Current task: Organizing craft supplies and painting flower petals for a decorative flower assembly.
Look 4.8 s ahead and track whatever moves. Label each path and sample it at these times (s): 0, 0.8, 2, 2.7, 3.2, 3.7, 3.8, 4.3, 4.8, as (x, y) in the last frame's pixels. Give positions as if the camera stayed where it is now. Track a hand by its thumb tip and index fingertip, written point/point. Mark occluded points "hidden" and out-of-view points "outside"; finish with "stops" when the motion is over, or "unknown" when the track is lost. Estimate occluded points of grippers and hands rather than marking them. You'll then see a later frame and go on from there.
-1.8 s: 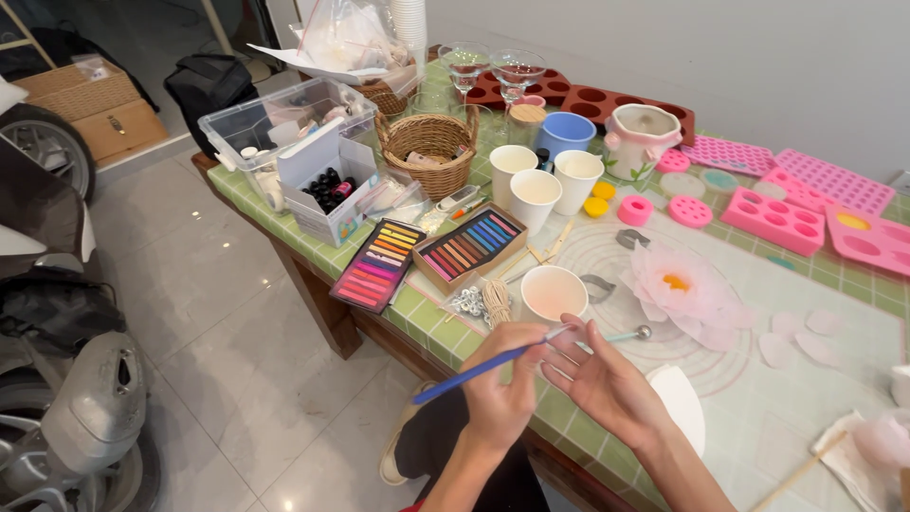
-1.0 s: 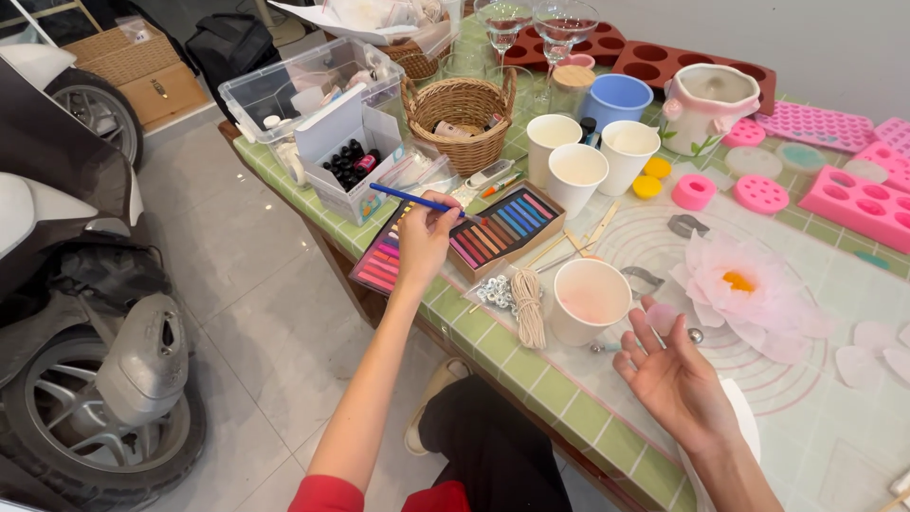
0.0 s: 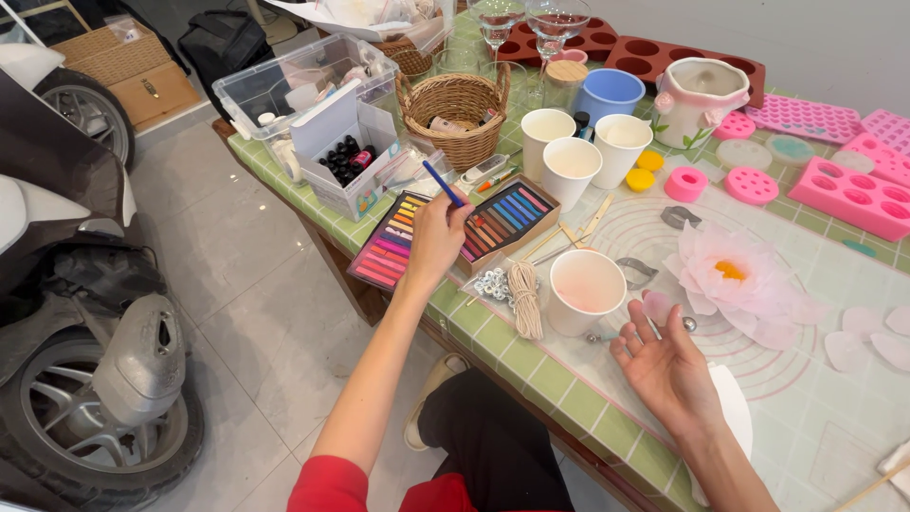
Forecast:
blue paintbrush: (449, 191) (487, 237) (474, 252) (512, 172) (511, 179) (512, 175) (512, 174) (506, 174) (507, 153)
translucent pink petal: (658, 306) (657, 310) (654, 312) (650, 319) stops
left hand: (468, 206)/(465, 202) (492, 242)/(497, 229) (479, 247)/(480, 240) (516, 227)/(497, 192) (514, 250)/(489, 199) (516, 252)/(489, 195) (517, 251)/(488, 191) (520, 248)/(481, 191) (521, 247)/(485, 182)
right hand: (681, 309)/(652, 302) (679, 311)/(646, 302) (675, 311)/(648, 305) (674, 320)/(648, 317) stops

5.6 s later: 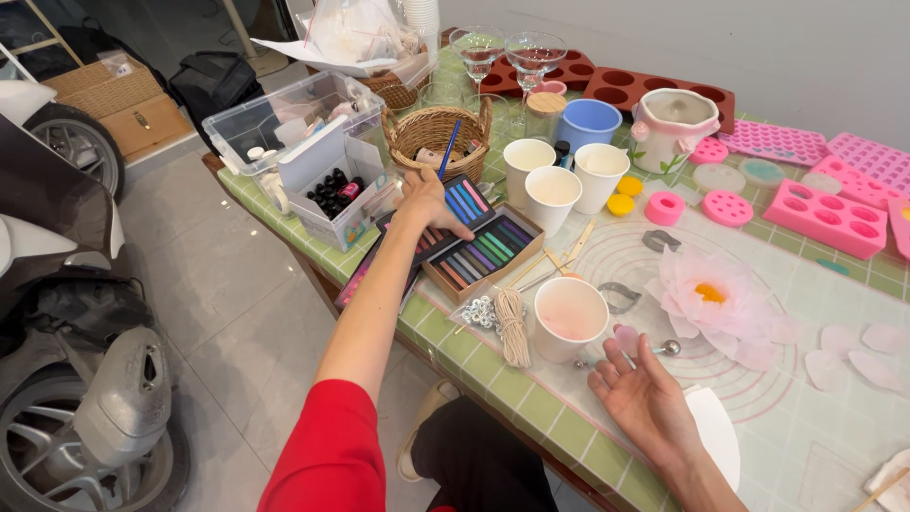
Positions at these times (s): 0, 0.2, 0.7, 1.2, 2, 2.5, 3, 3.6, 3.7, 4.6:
blue paintbrush: (445, 159) (449, 156) (467, 148) (471, 149) (451, 225) (460, 232) (457, 220) (457, 224) (434, 211) (441, 224)
black tray of blue and brown pastels: (439, 216) (442, 223) (459, 218) (466, 217) (454, 222) stops
left hand: (469, 238)/(421, 168) (470, 236)/(423, 168) (485, 232)/(445, 164) (496, 220)/(454, 166) (464, 238)/(463, 235) (466, 247)/(469, 243) (458, 243)/(469, 239) (459, 240)/(467, 239) (451, 221)/(454, 222) (455, 235)/(457, 238)

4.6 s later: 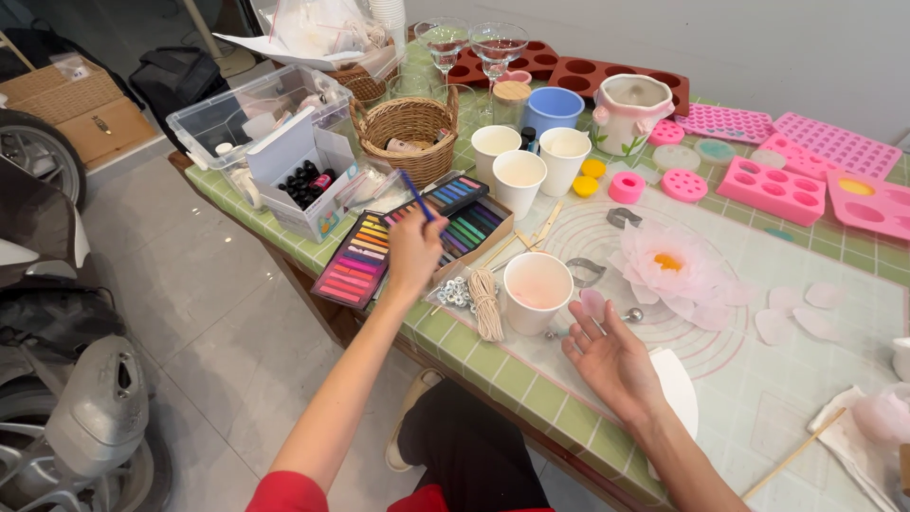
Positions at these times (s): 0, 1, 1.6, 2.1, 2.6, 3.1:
blue paintbrush: (424, 208) (534, 317) (542, 330) (563, 342) (537, 338) (436, 408)
translucent pink petal: (593, 302) (596, 299) (599, 304) (597, 301) (588, 305) (530, 346)
left hand: (437, 218)/(439, 220) (576, 298)/(572, 299) (587, 310)/(579, 309) (596, 317)/(589, 316) (576, 322)/(570, 323) (484, 374)/(474, 375)
right hand: (612, 307)/(594, 302) (618, 304)/(593, 290) (620, 305)/(599, 294) (619, 306)/(595, 293) (613, 310)/(591, 300) (549, 334)/(518, 336)

